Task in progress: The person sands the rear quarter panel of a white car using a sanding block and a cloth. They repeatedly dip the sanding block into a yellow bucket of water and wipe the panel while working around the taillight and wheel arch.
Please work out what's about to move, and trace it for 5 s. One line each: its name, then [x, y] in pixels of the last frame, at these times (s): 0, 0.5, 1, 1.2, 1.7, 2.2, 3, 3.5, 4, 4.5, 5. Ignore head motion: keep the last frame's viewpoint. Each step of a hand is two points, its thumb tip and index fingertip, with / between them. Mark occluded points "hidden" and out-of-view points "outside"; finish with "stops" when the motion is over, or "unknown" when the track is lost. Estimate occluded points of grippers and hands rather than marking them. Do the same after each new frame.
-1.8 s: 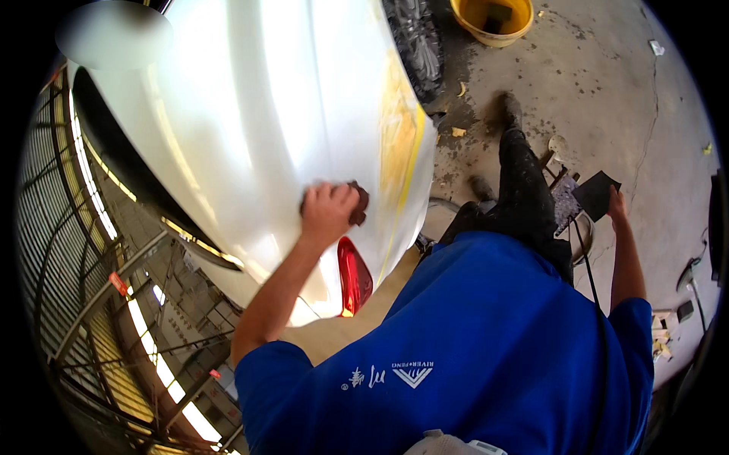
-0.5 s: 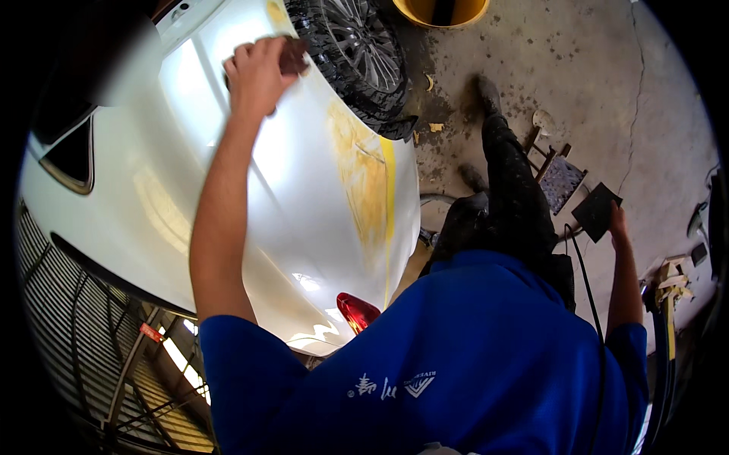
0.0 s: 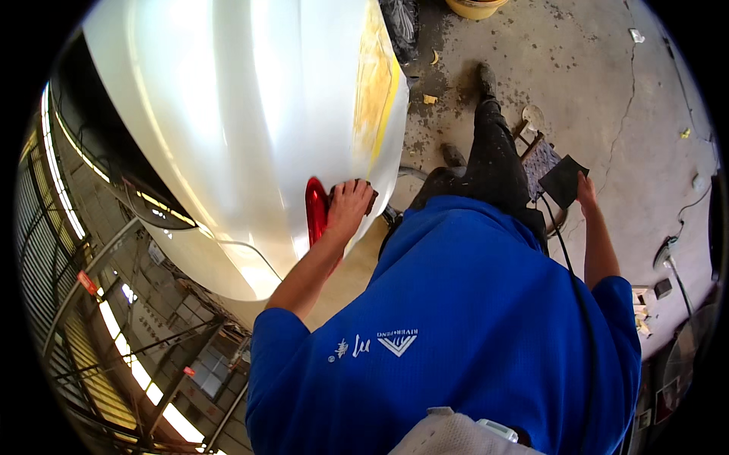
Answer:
dark brown cloth: [364, 196] [418, 165] [450, 29] outside outside outside outside outside [455, 0] outside outside
yellow-backed black sandpaper sheet: [563, 181] [593, 184] [602, 126] [595, 68] outside outside outside outside [472, 7] outside outside
left hand: [362, 201]/[365, 191] [421, 179]/[417, 155] [451, 9]/[436, 10] outside outside outside outside outside/[456, 1] [463, 1]/[451, 0] outside outside
right hand: [579, 171]/[574, 181] [609, 174]/[606, 179] [612, 112]/[610, 117] [600, 55]/[595, 53] outside outside outside outside outside/[475, 1] outside outside

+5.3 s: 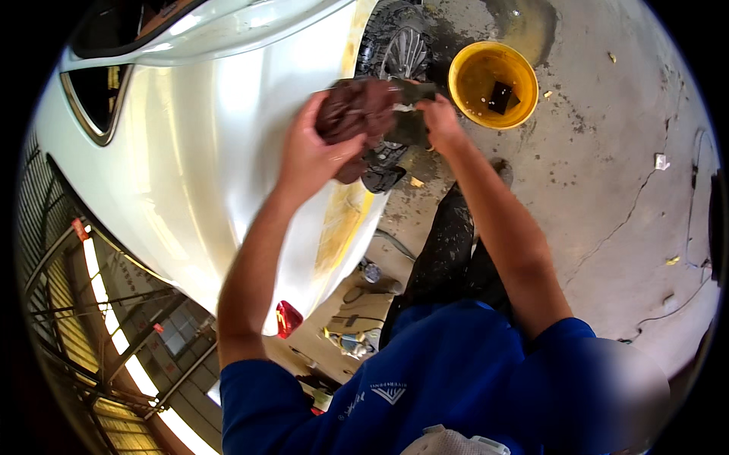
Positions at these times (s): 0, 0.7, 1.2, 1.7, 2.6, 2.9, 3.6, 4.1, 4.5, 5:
dark brown cloth: [355, 117] [170, 212] [171, 223] [171, 222] [173, 224] [172, 232] stops
yellow-backed black sandpaper sheet: [411, 111] [304, 154] [310, 110] [332, 77] [331, 51] [311, 168] [300, 111] stops
left hand: [362, 137]/[346, 95] [167, 231]/[148, 216] [169, 243]/[146, 225] [169, 242]/[145, 223] [169, 244]/[147, 225] [171, 253]/[148, 232] [168, 244]/[147, 228] stops
right hand: [414, 104]/[407, 85] [272, 169]/[281, 136] [270, 117]/[289, 83] [287, 78]/[314, 46] [292, 63]/[321, 33] [278, 176]/[298, 142] [262, 126]/[275, 88] [256, 132]/[272, 94] [259, 122]/[275, 84] [259, 125]/[281, 86]

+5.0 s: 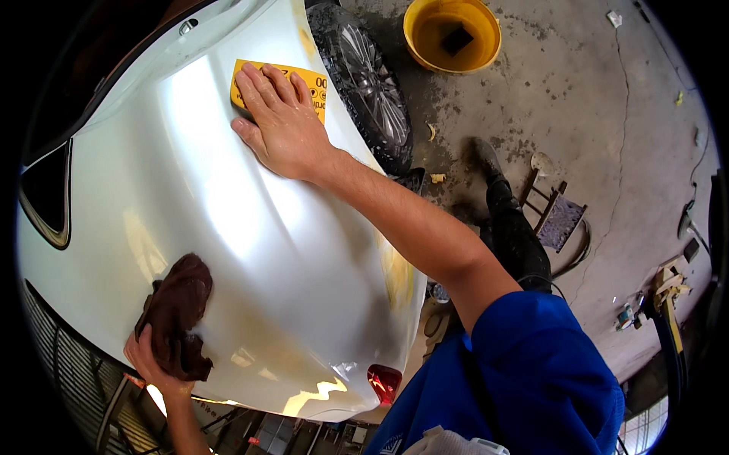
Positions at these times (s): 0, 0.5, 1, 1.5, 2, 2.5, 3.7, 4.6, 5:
dark brown cloth: [178, 315] [180, 321] [184, 314] [179, 313] [169, 300] [165, 308] [167, 307] [178, 315] [173, 308]
yellow-backed black sandpaper sheet: [280, 91] [297, 54] [295, 40] [294, 27] [341, 120] [347, 194] [312, 182] [265, 62] [300, 148]
left hand: [183, 342]/[144, 324] [185, 345]/[144, 328] [193, 344]/[151, 321] [185, 336]/[144, 318] [177, 329]/[137, 309] [175, 335]/[135, 315] [172, 331]/[136, 315] [184, 341]/[139, 321] [178, 334]/[136, 319]
right hand: [237, 126]/[247, 74] [253, 66]/[274, 27] [268, 2]/outside [272, 47]/[290, 17] [310, 140]/[329, 94] [314, 224]/[321, 176] [276, 210]/[268, 161] [224, 89]/[226, 41] [267, 190]/[266, 137]

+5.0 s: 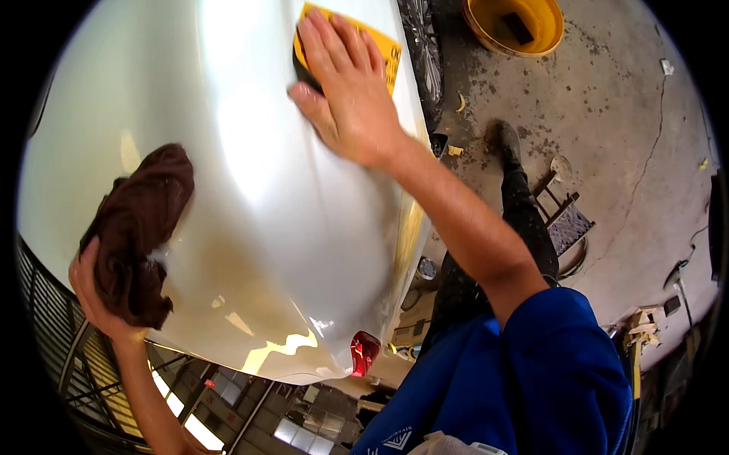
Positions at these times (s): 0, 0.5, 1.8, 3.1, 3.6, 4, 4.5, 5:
dark brown cloth: [137, 231] [115, 213] [157, 249] [190, 292] stops
yellow-backed black sandpaper sheet: [347, 52] [341, 199] [358, 245] [326, 76] [330, 42] outside hidden hidden
left hand: [138, 265]/[90, 240] [120, 246]/[83, 222] [155, 284]/[127, 263] [191, 315]/[148, 294] [185, 323]/[154, 301] stops
right hand: [291, 93]/[309, 30] [329, 197]/[331, 145] [328, 242]/[331, 209] [295, 60]/[295, 14] [297, 31]/outside outside unknown

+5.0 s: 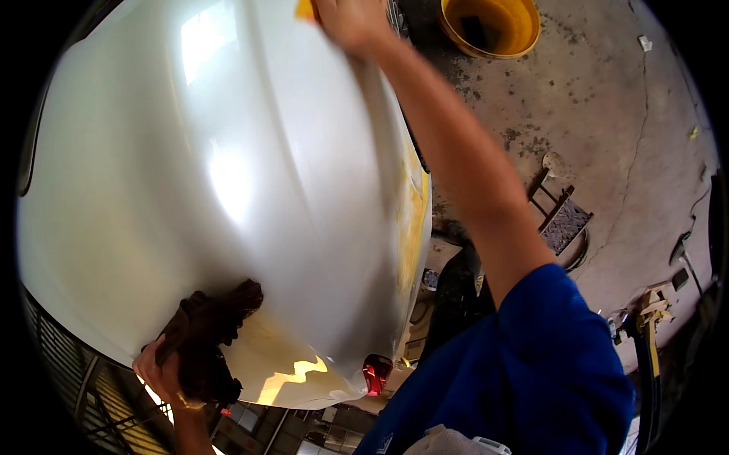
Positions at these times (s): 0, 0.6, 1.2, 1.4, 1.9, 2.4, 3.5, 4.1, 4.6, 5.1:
dark brown cloth: [206, 339] [199, 325] [181, 301] [174, 296] [175, 300] [179, 302] [185, 310] [179, 309] [163, 300] [155, 290]
yellow-backed black sandpaper sheet: hidden [347, 134] [372, 228] [354, 148] [344, 145] [335, 141] [366, 300] [352, 261] [359, 257] [364, 235]
left hand: [200, 363]/[171, 346] [200, 346]/[160, 337] [176, 339]/[149, 323] [175, 338]/[142, 318] [175, 340]/[143, 321] [174, 343]/[146, 325] [185, 343]/[152, 328] [182, 346]/[147, 331] [164, 338]/[138, 325] [156, 333]/[134, 319]

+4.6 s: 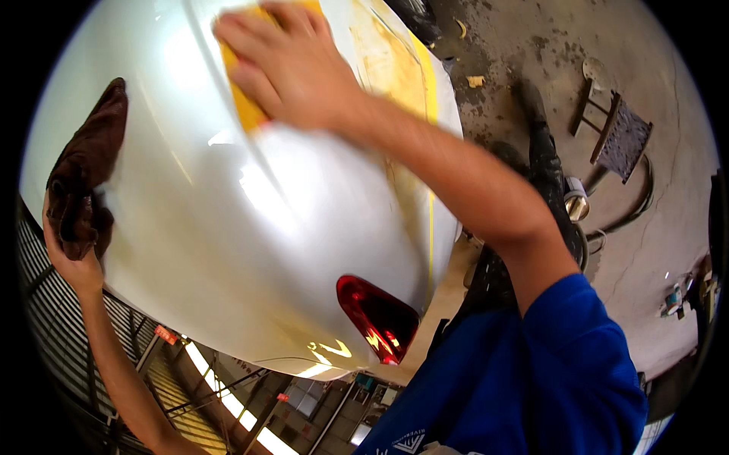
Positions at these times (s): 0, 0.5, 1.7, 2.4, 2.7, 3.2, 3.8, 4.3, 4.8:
dark brown cloth: [84, 171] [84, 167] [128, 193] [263, 287] [277, 290] [271, 314] stops
yellow-backed black sandpaper sheet: [269, 59] [273, 29] [270, 121] [365, 237] [331, 206] [367, 243] [354, 218] [353, 232] [341, 219]
left hand: [78, 216]/[57, 189] [78, 216]/[60, 190] [117, 208]/[94, 177] [271, 291]/[266, 315] [272, 293]/[274, 284] [281, 287]/[279, 307] stops
right hand: [247, 99]/[233, 60] [260, 56]/[251, 22] [249, 114]/[240, 83] [353, 260]/[326, 236] [316, 217]/[285, 182] [358, 274]/[331, 252] [342, 233]/[306, 212] [350, 257]/[312, 239] [325, 221]/[286, 214]

